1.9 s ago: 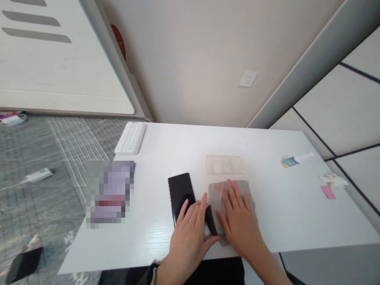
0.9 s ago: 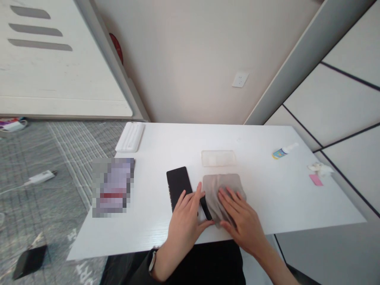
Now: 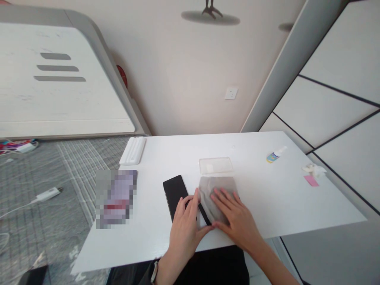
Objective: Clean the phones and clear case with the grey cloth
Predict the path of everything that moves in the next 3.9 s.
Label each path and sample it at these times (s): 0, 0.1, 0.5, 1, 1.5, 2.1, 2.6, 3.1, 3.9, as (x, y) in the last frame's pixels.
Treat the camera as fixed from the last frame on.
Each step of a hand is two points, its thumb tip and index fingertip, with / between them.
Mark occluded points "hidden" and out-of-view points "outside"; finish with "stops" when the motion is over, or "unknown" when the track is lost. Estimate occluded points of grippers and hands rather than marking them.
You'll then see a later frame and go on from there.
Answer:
grey cloth: (217, 197) (218, 197) (211, 206) (217, 203) (219, 202) (223, 197) (213, 208) (229, 198) (211, 211)
pink phone with black screen: (205, 214) (208, 212) (227, 199) (215, 204) (203, 210) (202, 208) (232, 198) (210, 210) (231, 201)
right hand: (206, 228)/(207, 199) (204, 233)/(207, 198) (205, 255)/(204, 208) (212, 234)/(216, 201) (209, 237)/(215, 199) (216, 222)/(217, 196) (210, 244)/(212, 204) (217, 236)/(220, 198) (201, 245)/(204, 204)

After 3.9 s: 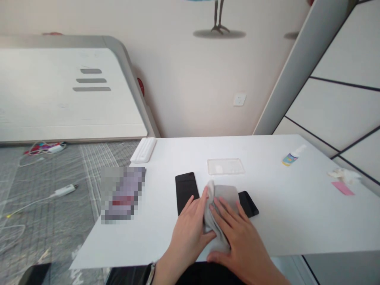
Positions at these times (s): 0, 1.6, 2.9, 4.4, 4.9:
grey cloth: (221, 214) (227, 215) (275, 181) (252, 171) (227, 176)
pink phone with black screen: (245, 205) (247, 204) (231, 214) stops
clear phone case: (226, 166) (226, 166) (224, 177) (225, 178) (222, 178)
left hand: (209, 230)/(207, 189) (207, 226)/(212, 191) (211, 187)/(210, 169) (216, 192)/(211, 174) (218, 192)/(211, 174)
right hand: (210, 253)/(214, 205) (229, 246)/(227, 213) (275, 186)/(267, 168) (254, 159)/(249, 162) (234, 178)/(221, 177)

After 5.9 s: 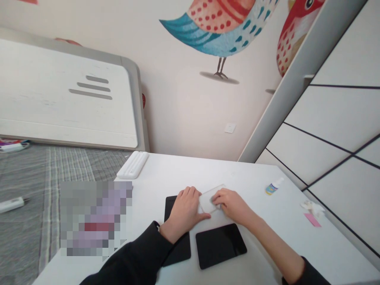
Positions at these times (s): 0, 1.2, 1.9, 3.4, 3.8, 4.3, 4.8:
grey cloth: (217, 202) (218, 193) (224, 186) (215, 199) (212, 208) (227, 182) (216, 194)
clear phone case: (213, 199) (211, 199) (210, 185) (212, 192) (216, 197) (213, 191) (211, 192)
left hand: (208, 216)/(201, 198) (209, 215)/(200, 197) (194, 200)/(199, 194) (199, 202)/(202, 206) (198, 203)/(205, 203) (198, 203)/(204, 205) (197, 203)/(202, 205)
right hand: (213, 203)/(214, 201) (209, 195)/(210, 191) (219, 181)/(219, 180) (218, 196)/(208, 194) (220, 197)/(211, 194) (224, 189)/(214, 183) (220, 195)/(208, 188)

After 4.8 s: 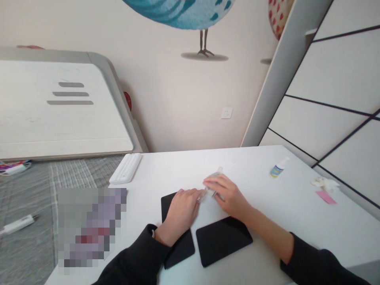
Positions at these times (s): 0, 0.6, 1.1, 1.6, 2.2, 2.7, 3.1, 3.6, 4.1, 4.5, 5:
grey cloth: (213, 187) (226, 177) (217, 176) (203, 178) (204, 174) (209, 180) (216, 178) (228, 172) (217, 179) (214, 182) (202, 200)
clear phone case: (210, 184) (208, 183) (197, 181) (201, 174) (202, 183) (206, 183) (206, 183) (212, 178) (205, 182) (206, 183) (211, 182)
left hand: (196, 198)/(202, 199) (197, 188)/(200, 196) (202, 181)/(207, 172) (210, 185)/(208, 182) (203, 186)/(212, 187) (209, 183)/(215, 178) (215, 183)/(217, 179) (201, 197)/(210, 177) (198, 191)/(206, 190) (199, 192)/(206, 196) (210, 193)/(207, 194)
right hand: (217, 187)/(203, 181) (220, 174)/(212, 169) (217, 170)/(210, 164) (211, 188)/(195, 186) (212, 185)/(195, 179) (216, 189)/(198, 179) (221, 182)/(200, 175) (228, 172)/(215, 162) (222, 179)/(209, 165) (219, 186)/(201, 172) (216, 192)/(196, 179)

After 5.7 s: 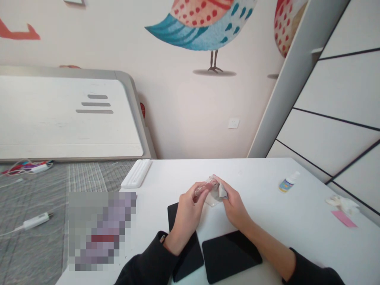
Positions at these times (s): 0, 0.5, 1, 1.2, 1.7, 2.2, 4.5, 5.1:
grey cloth: (218, 191) (234, 180) (215, 200) (210, 202) (214, 190) (214, 190) (184, 280) (237, 204)
clear phone case: (206, 190) (221, 190) (215, 195) (215, 200) (214, 214) (217, 224) (191, 246) (172, 255)
left hand: (209, 190)/(212, 188) (217, 197)/(224, 198) (216, 198)/(218, 207) (221, 198)/(220, 203) (211, 189)/(216, 185) (213, 192)/(218, 195) (185, 216)/(214, 205) (168, 234)/(189, 219)
right hand: (220, 193)/(214, 176) (231, 181)/(225, 164) (219, 202)/(204, 182) (215, 202)/(199, 188) (215, 195)/(207, 183) (217, 199)/(206, 198) outside/(176, 268) (237, 210)/(233, 194)

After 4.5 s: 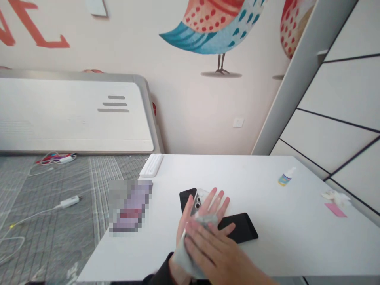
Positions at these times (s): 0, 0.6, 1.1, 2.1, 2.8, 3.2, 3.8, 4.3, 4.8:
grey cloth: (195, 244) (238, 192) (241, 194) stops
pink phone with black screen: (236, 229) (236, 229) (267, 229) (273, 220) (238, 244) (235, 242) (234, 240) (237, 240) (239, 244)
clear phone case: (201, 218) (186, 223) (217, 214) (231, 236) (225, 243) (212, 245) (234, 246) (237, 244) (238, 247)
left hand: (195, 197)/(219, 189) (183, 207)/(198, 200) (226, 225)/(214, 196) (214, 263)/(209, 218) (220, 260)/(213, 220) (215, 266)/(211, 217) (215, 259)/(215, 227) (220, 259)/(220, 225) (217, 257)/(223, 228)
right hand: (201, 256)/(190, 229) (238, 195)/(235, 182) (265, 243)/(256, 211) (278, 238)/(269, 191) (245, 258)/(223, 225) (241, 263)/(224, 226) (254, 258)/(249, 217) (254, 260)/(247, 221) (257, 233)/(248, 221)

